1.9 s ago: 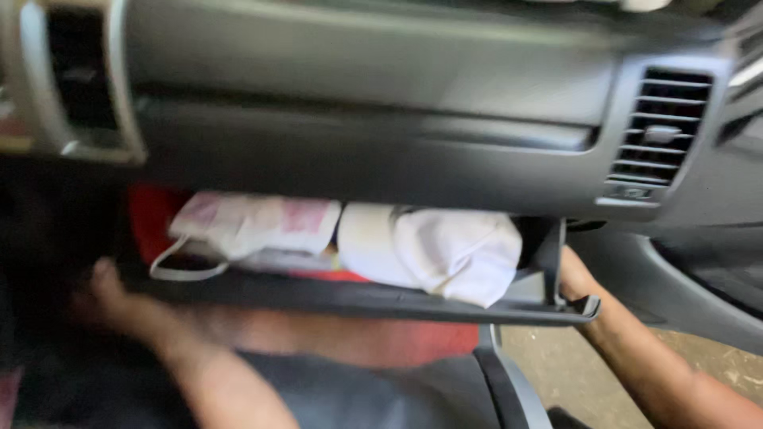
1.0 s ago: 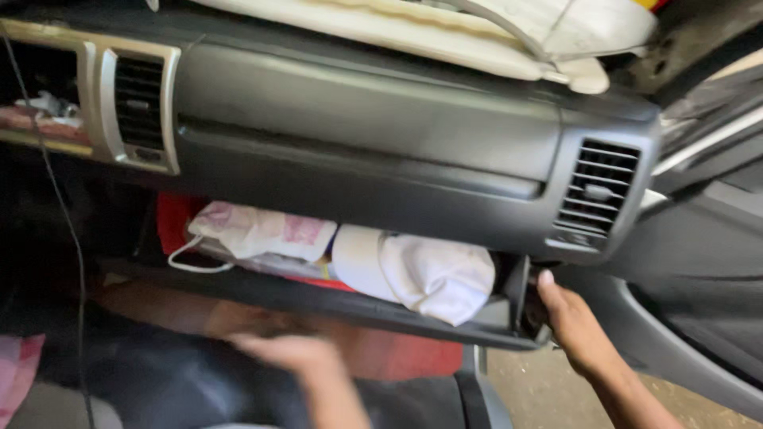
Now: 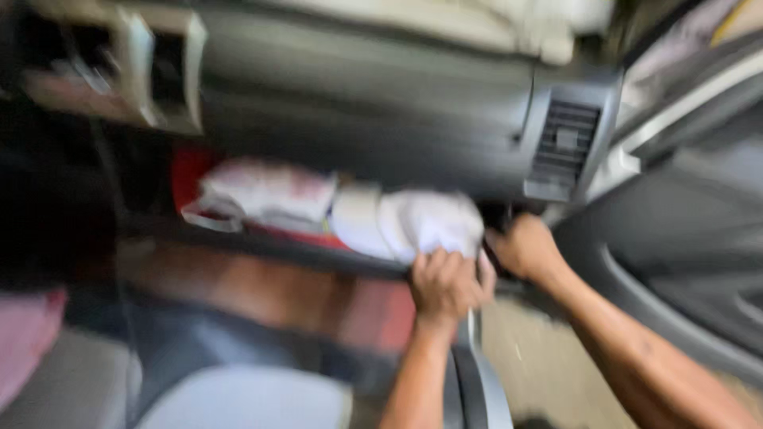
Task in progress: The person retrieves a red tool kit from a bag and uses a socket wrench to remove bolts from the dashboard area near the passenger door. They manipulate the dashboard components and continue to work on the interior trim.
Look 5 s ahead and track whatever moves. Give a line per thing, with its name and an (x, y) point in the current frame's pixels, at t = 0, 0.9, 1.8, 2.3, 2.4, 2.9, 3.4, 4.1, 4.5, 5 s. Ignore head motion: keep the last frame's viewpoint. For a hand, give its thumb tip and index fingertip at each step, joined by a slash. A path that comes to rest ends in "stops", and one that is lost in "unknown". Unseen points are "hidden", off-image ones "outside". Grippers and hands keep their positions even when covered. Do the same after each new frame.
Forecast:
dark gray glove box bin with contents: (328, 224) (318, 190) (325, 198) (369, 225) (363, 225) (350, 229) (350, 281) outside outside outside
left hand: (484, 252)/(469, 271) (95, 202)/(115, 183) (118, 198)/(146, 200) (95, 241)/(72, 238) (104, 240)/(85, 238) (132, 223)/(139, 218) (111, 264)/(118, 272) unknown
right hand: (490, 239)/(505, 243) (191, 205)/(180, 191) (187, 187)/(179, 182) (308, 248)/(282, 226) (369, 256)/(364, 236) (492, 248)/(515, 255) (441, 286)/(441, 299) outside/(361, 427) outside outside

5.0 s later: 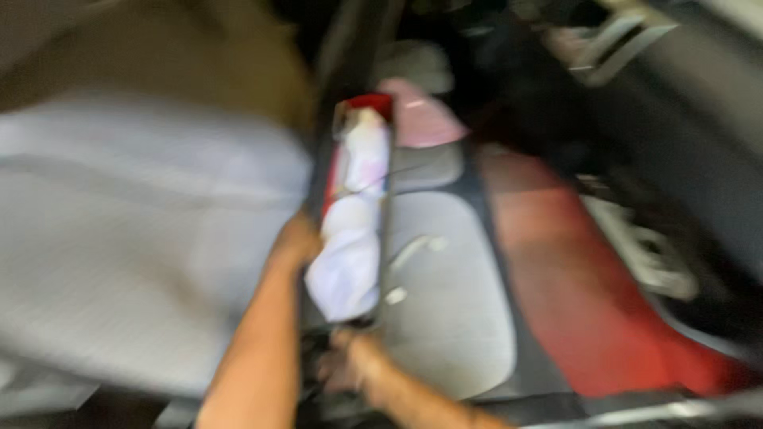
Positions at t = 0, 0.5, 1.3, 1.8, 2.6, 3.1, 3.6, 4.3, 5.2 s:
dark gray glove box bin with contents: (352, 214) (338, 205) (336, 202) (336, 202) (336, 202) (336, 202) (336, 202) hidden hidden
left hand: (314, 232)/(302, 208) (299, 225)/(285, 224) (433, 357)/(438, 324) outside outside outside outside outside outside
right hand: (338, 331)/(327, 343) (366, 311)/(370, 282) (467, 345)/(466, 332) outside outside outside outside outside outside

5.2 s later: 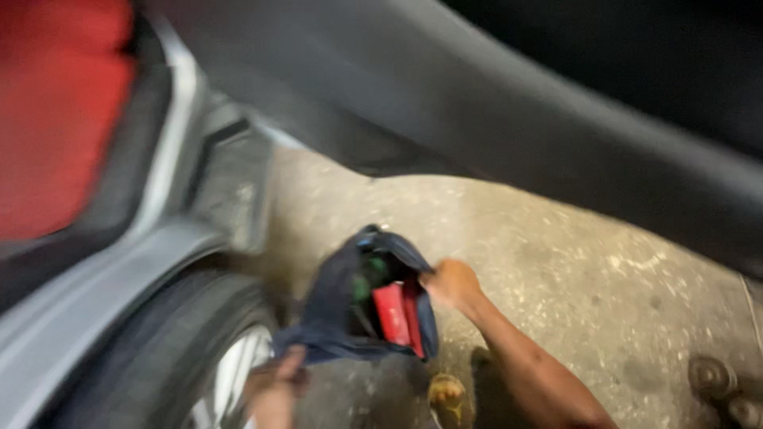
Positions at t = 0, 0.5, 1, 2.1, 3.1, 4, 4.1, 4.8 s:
navy blue backpack: (364, 304) (349, 318) (347, 302) (343, 303) (342, 306) (294, 289) stops
red metal socket set case: (397, 316) (397, 316) (326, 320) (320, 311) (345, 301) (293, 348) (316, 327) (297, 299)
left hand: (301, 349)/(297, 366) (278, 312)/(259, 313) (323, 311)/(319, 318) (304, 305)/(291, 316) (345, 301)/(331, 290) (234, 428)/(225, 407) (255, 404)/(245, 380) (280, 371)/(258, 330)
right hand: (423, 279)/(441, 289) (397, 281)/(408, 279) (392, 292)/(398, 282) (373, 273)/(370, 258) (370, 257)/(365, 245) (346, 257)/(326, 261) (373, 232)/(344, 242) (339, 298)/(300, 275)

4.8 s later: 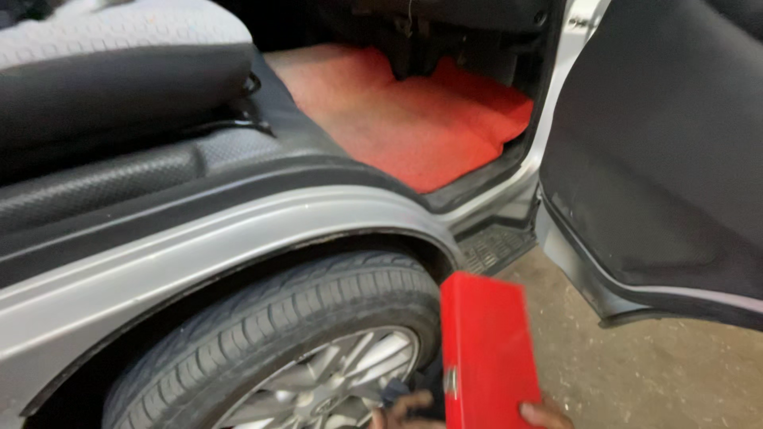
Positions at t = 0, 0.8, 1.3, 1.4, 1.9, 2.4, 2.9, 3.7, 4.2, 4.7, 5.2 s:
red metal socket set case: (489, 363) (464, 119) (382, 102) (379, 128) (397, 150) (395, 128) (383, 99) (406, 129) (394, 144) stops
ratchet wrench: hidden hidden hidden hidden hidden (385, 133) (385, 133) (392, 149) (426, 110) (458, 135) (461, 115)
left hand: (437, 402)/(440, 359) (441, 86)/(441, 91) (373, 89)/(377, 103) (379, 122)/(380, 141) (394, 164)/(393, 190) (399, 140)/(403, 133) (409, 108)/(401, 116) (408, 129)/(427, 124) (376, 177)/(379, 178) (381, 180)/(383, 178) (442, 128)/(466, 140)
right hand: (530, 394)/(499, 352) (554, 374)/(517, 365) unknown

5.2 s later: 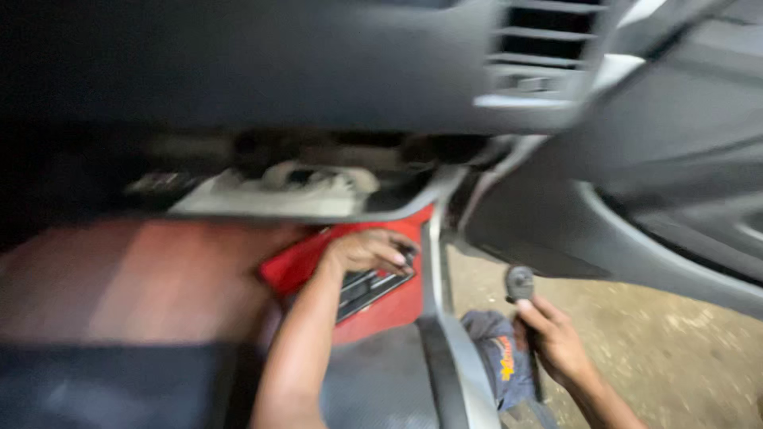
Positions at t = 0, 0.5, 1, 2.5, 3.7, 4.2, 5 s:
ratchet wrench: (527, 324) (584, 326) (619, 328) (627, 335) (471, 200) (475, 204) (473, 193)
small metal socket: (408, 255) (531, 257) (533, 257) (519, 250) (440, 180) stops
left hand: (400, 259)/(417, 251) (524, 272)/(536, 243) (529, 273)/(523, 254) (515, 258)/(516, 248) (414, 228)/(388, 223) (416, 226)/(390, 229) (421, 222)/(397, 227)
right hand: (522, 305)/(517, 316) (537, 289)/(556, 257) (545, 282)/(563, 263) (571, 287)/(548, 266) (443, 207)/(464, 182) (443, 199)/(445, 181) (463, 177)/(449, 186)

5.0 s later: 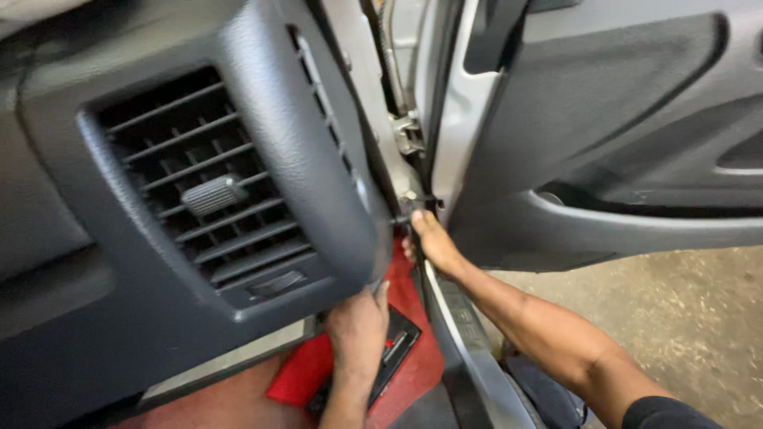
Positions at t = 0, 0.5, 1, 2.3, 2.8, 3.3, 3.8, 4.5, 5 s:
ratchet wrench: (420, 236) (424, 231) hidden (447, 301) (452, 296) (420, 289) (429, 243) (420, 231) (420, 229)
left hand: (386, 284)/(366, 298) (380, 277)/(371, 266) (379, 278)/(371, 269) (434, 301)/(444, 294) (448, 300)/(432, 295) (412, 295)/(406, 298) (355, 282)/(368, 296) (368, 273)/(375, 288) (369, 266)/(376, 284)
right hand: (416, 211)/(409, 223) (413, 213)/(415, 220) (396, 239)/(410, 213) (454, 279)/(449, 291) (437, 263)/(432, 266) (410, 250)/(406, 250) (401, 223)/(403, 221) (387, 214)/(395, 213) (395, 209)/(399, 202)

